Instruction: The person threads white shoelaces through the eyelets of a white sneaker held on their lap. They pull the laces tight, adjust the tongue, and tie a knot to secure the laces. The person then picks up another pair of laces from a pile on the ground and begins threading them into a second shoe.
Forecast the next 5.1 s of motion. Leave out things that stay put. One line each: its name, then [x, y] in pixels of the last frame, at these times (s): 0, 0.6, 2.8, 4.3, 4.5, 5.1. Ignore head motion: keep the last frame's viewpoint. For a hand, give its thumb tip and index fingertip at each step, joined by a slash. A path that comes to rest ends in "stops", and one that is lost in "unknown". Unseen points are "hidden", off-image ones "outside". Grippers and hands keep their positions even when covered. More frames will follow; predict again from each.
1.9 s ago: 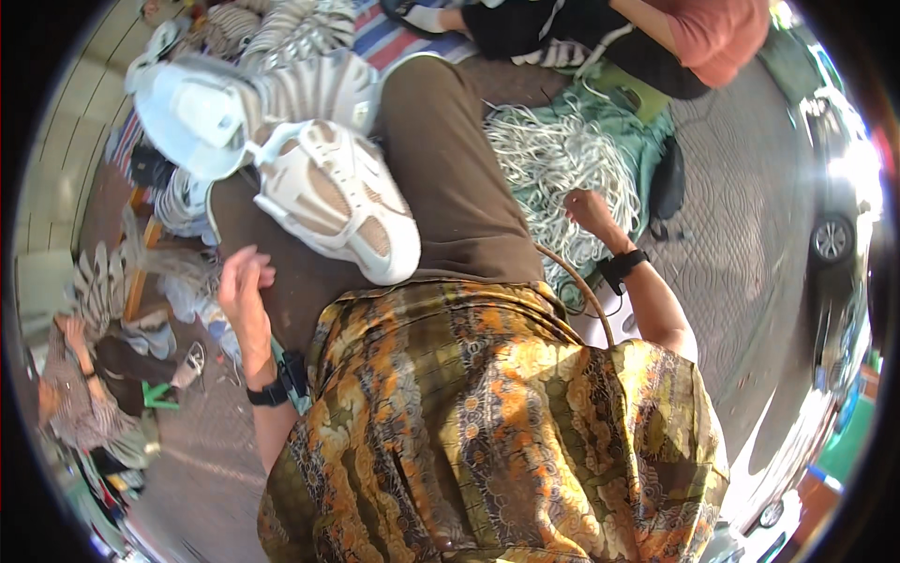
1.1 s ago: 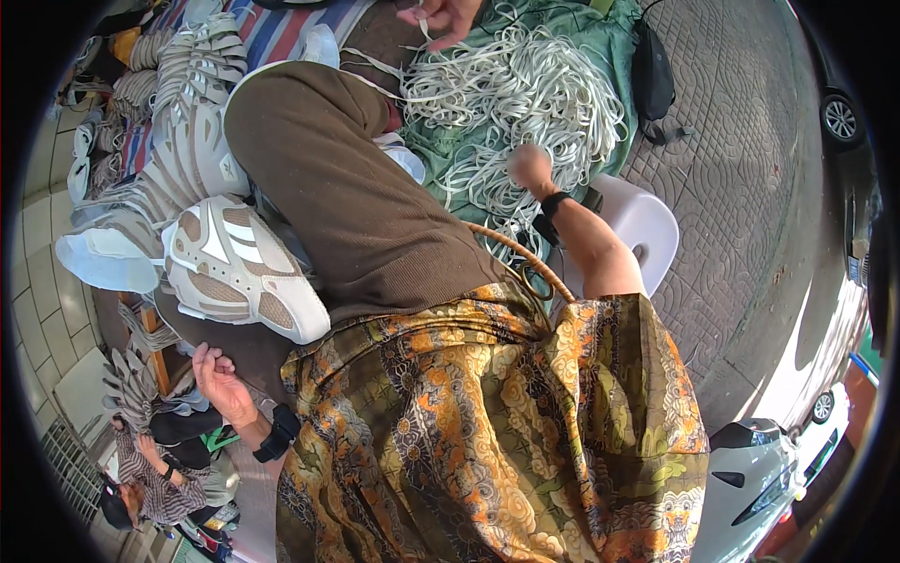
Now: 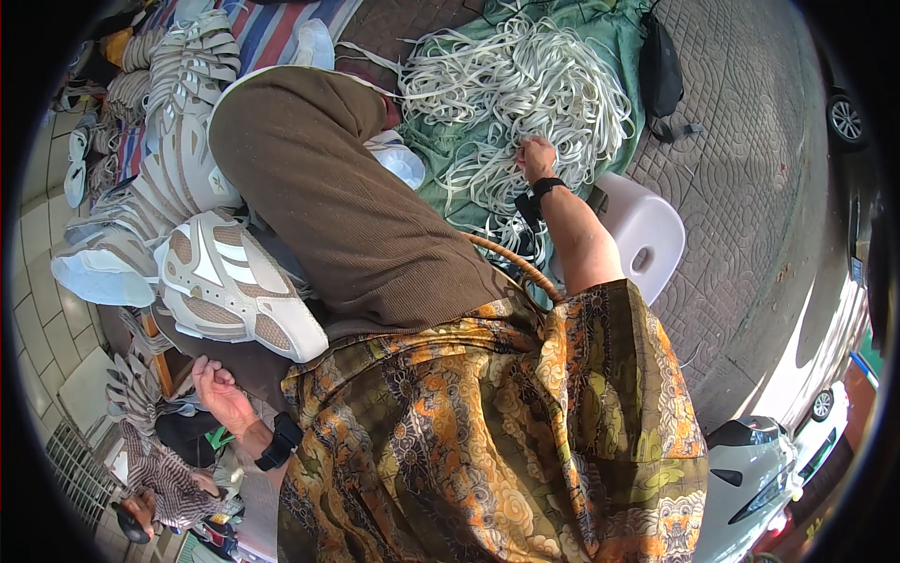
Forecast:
flat white shoelace: hidden hidden [220, 141] [282, 300] [283, 301] hidden
tangled pile of white shoelaces: [523, 101] [523, 101] [523, 101] [533, 110] [542, 105] [540, 103]
left hand: [205, 367]/[201, 356] [223, 398]/[217, 382] unknown
right hand: [523, 141]/[519, 140] [608, 143]/[602, 141] [510, 112]/[515, 85] [517, 170]/[514, 159] [530, 202]/[526, 194] [519, 142]/[521, 139]

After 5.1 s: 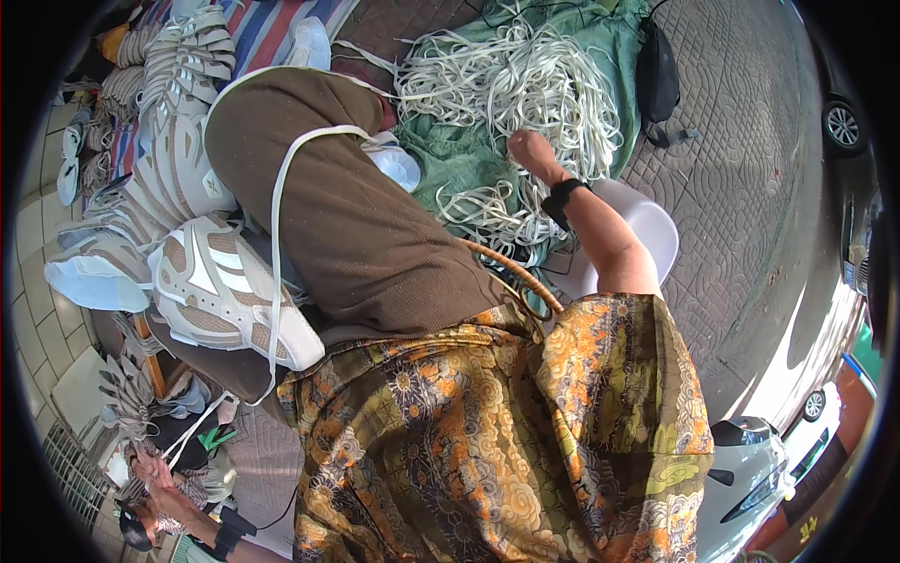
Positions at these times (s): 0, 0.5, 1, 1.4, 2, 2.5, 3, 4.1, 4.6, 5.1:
flat white shoelace: hidden hidden [287, 334] [282, 318] [220, 447] [217, 505] [204, 409] [305, 357] [354, 371] [343, 378]
tangled pile of white shoelaces: [532, 106] [519, 95] [533, 92] [538, 106] [304, 440] stops
right hand: [510, 144]/[512, 141] [502, 71]/[510, 52] [522, 106]/[513, 100] [526, 211]/[520, 202] [237, 346]/[208, 346] [241, 495]/[238, 487] [248, 275]/[237, 283] outside [688, 10]/[675, 1] [306, 171]/[265, 187]

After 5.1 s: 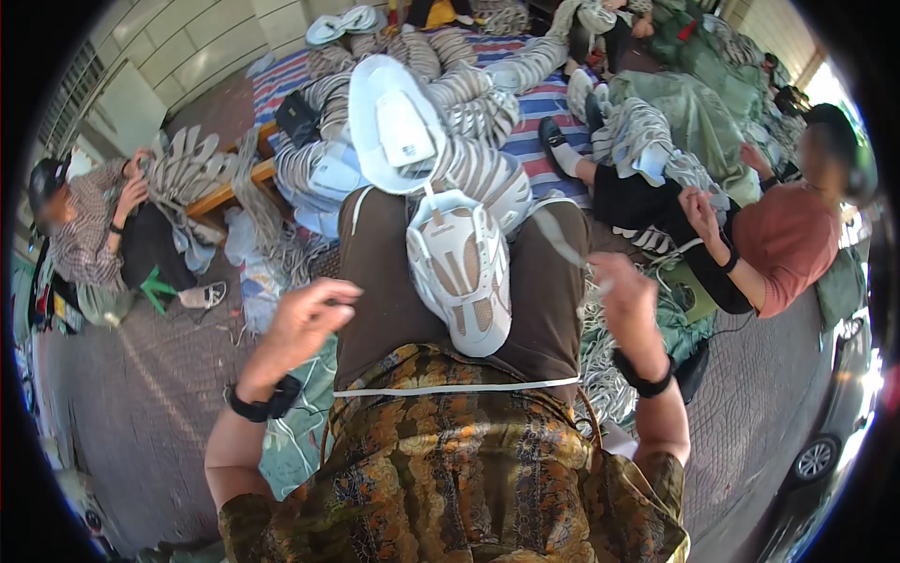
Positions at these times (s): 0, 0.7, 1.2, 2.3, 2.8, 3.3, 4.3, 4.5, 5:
flat white shoelace: [464, 388] [475, 385] [468, 385] [460, 384] [466, 388] [462, 383] [477, 369] [481, 369] [485, 369]
left hand: [348, 313]/[355, 293] [489, 310]/[492, 301] [447, 322]/[446, 333] [479, 320]/[489, 325] [442, 324]/[445, 333] [467, 310]/[464, 307] [433, 271]/[410, 247] [448, 276]/[420, 248] [453, 277]/[421, 247]
right hand: [606, 281]/[593, 266] [497, 270]/[481, 258] [523, 245]/[508, 247] [513, 278]/[495, 277] [604, 291]/[593, 292] [478, 316]/[471, 309] [493, 293]/[502, 291] [508, 290]/[514, 291] [511, 287]/[516, 283]

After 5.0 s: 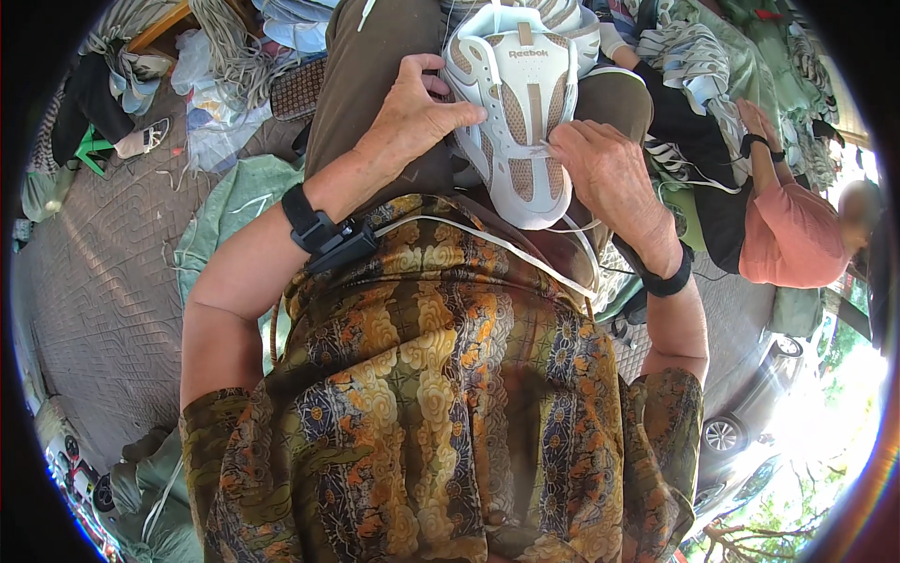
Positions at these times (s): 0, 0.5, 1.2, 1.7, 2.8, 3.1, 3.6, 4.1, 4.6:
left hand: [483, 113]/[439, 67] [484, 116]/[439, 67] [488, 118]/[439, 66] [485, 116]/[439, 66] [483, 116]/[439, 65] [467, 137]/[467, 113] [500, 147]/[491, 138] [490, 149]/[493, 137] [492, 145]/[486, 138]
right hand: [560, 150]/[568, 147] [562, 149]/[557, 144] [560, 153]/[563, 150] [555, 155]/[550, 148] [540, 150]/[547, 148] [546, 150]/[546, 143] [531, 146]/[535, 138] [532, 148]/[535, 140] [525, 147]/[523, 139]

